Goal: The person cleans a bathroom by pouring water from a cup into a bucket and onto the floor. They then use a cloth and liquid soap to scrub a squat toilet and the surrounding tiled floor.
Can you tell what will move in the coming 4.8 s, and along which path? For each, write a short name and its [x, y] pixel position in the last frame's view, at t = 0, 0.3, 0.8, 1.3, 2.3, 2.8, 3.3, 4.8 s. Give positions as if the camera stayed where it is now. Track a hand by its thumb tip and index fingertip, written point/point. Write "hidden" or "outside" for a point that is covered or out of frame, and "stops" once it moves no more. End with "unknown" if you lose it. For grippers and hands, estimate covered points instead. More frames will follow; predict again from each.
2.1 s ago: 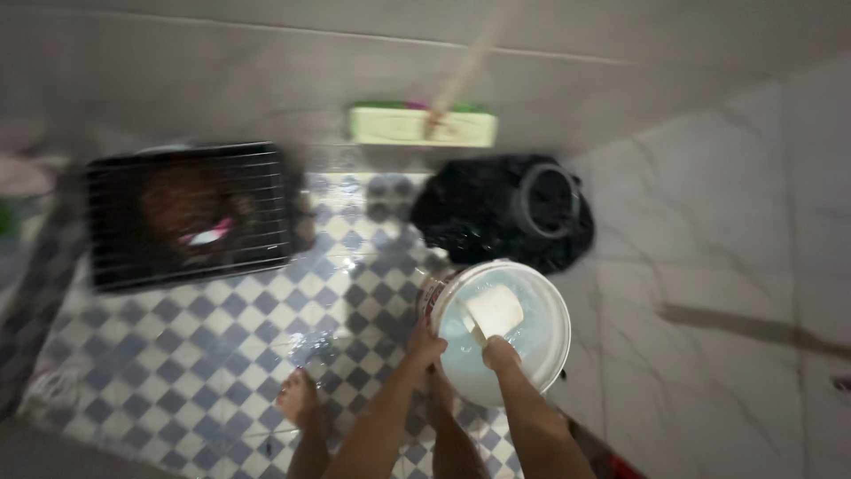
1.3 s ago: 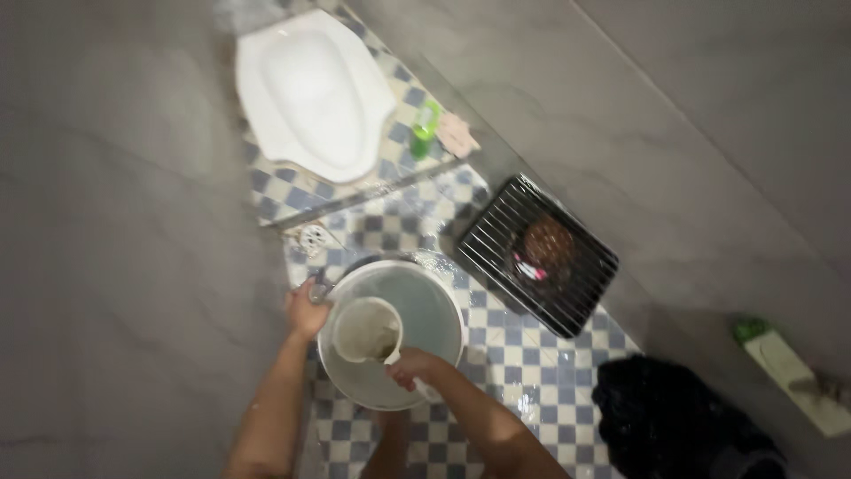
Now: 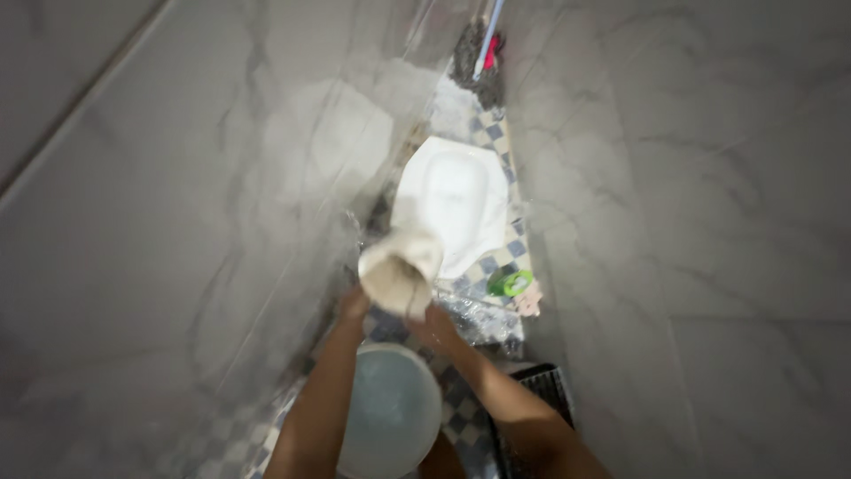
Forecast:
white plastic water dipper: [400, 273] [382, 408] [382, 412] [426, 278] [402, 331] [399, 377] [360, 413] [385, 393]
left hand: [371, 278]/[375, 282] [330, 374]/[337, 371] [310, 402]/[314, 397] [373, 335]/[374, 330] [383, 328]/[384, 329] [327, 401]/[328, 397] [322, 403]/[321, 398] [356, 386]/[356, 384]
right hand: [412, 320]/[416, 309] [405, 421]/[405, 409] [380, 439]/[387, 429] [431, 326]/[431, 320] [430, 372]/[421, 356] [390, 416]/[393, 400] [379, 453]/[382, 433] [406, 424]/[407, 415]

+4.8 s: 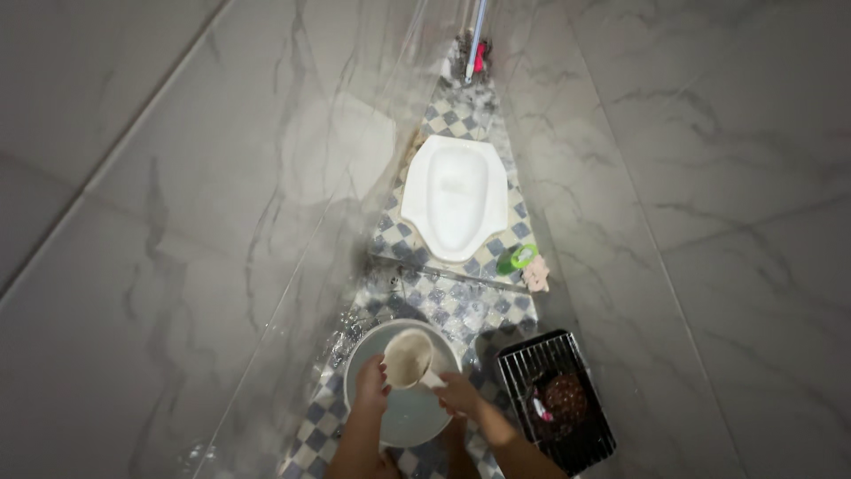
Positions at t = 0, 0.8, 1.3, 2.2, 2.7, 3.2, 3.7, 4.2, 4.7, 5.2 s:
pink cloth: [536, 274] [536, 274] [538, 247] [400, 188] [425, 135] [412, 152] [391, 197] [424, 144] [392, 189] [386, 301]
left hand: [381, 351]/[382, 352] [449, 281]/[449, 283] [420, 250]/[409, 245] [430, 208]/[403, 190] [429, 205]/[403, 189] [429, 207]/[402, 188] [431, 204]/[403, 186] [431, 202]/[403, 185] [417, 227]/[405, 216] [382, 304]/[378, 286]
right hand: [432, 383]/[432, 378] [529, 285]/[539, 281] [536, 254]/[540, 247] [412, 172]/[410, 171] [421, 144]/[423, 139] [415, 149]/[418, 143] [400, 177]/[398, 177] [412, 149]/[416, 146] [388, 206]/[391, 202] [394, 296]/[394, 287]

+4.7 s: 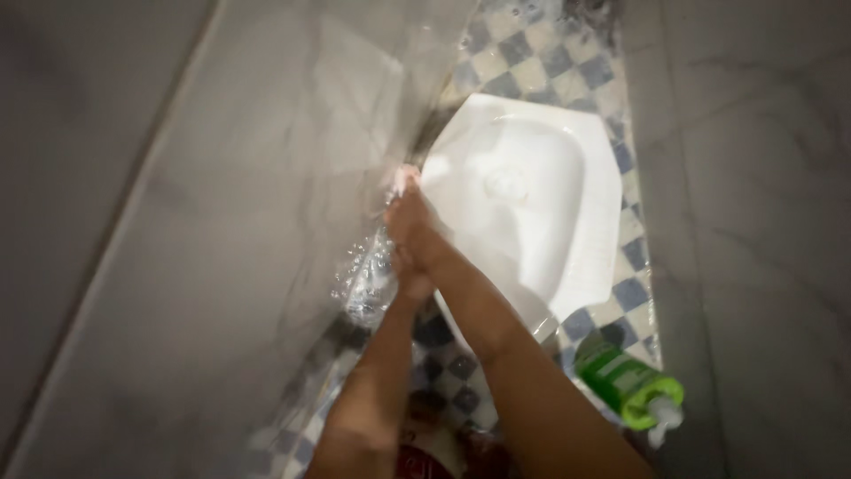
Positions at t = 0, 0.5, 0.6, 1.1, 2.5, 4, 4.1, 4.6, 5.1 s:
pink cloth: [406, 180] [385, 394] [387, 432] outside outside outside hidden hidden hidden
left hand: [442, 269]/[422, 246] [361, 467]/[355, 431] outside/[354, 472] outside outside outside outside outside outside
right hand: [394, 225]/[400, 214] [387, 439]/[390, 412] outside/[390, 477] outside outside outside outside outside outside

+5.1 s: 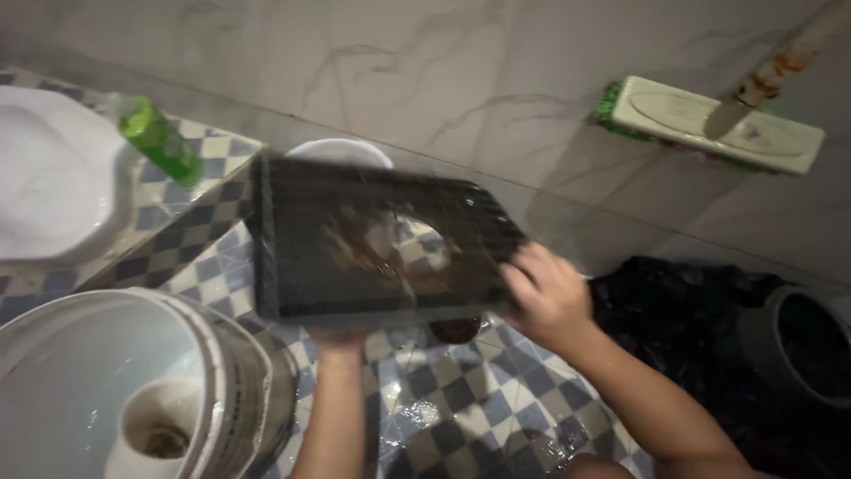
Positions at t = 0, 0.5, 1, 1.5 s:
black grill pan with wire rack: [386, 246] [327, 189] stops
round rusty metal disc: [455, 327] [455, 327] [450, 318] [405, 183]
left hand: [306, 293]/[332, 257] [309, 252]/[305, 230] [390, 308]/[380, 303] [347, 309]/[343, 303]
right hand: [502, 302]/[503, 269] [385, 294]/[375, 277] [464, 328]/[447, 290] [423, 190]/[447, 156]

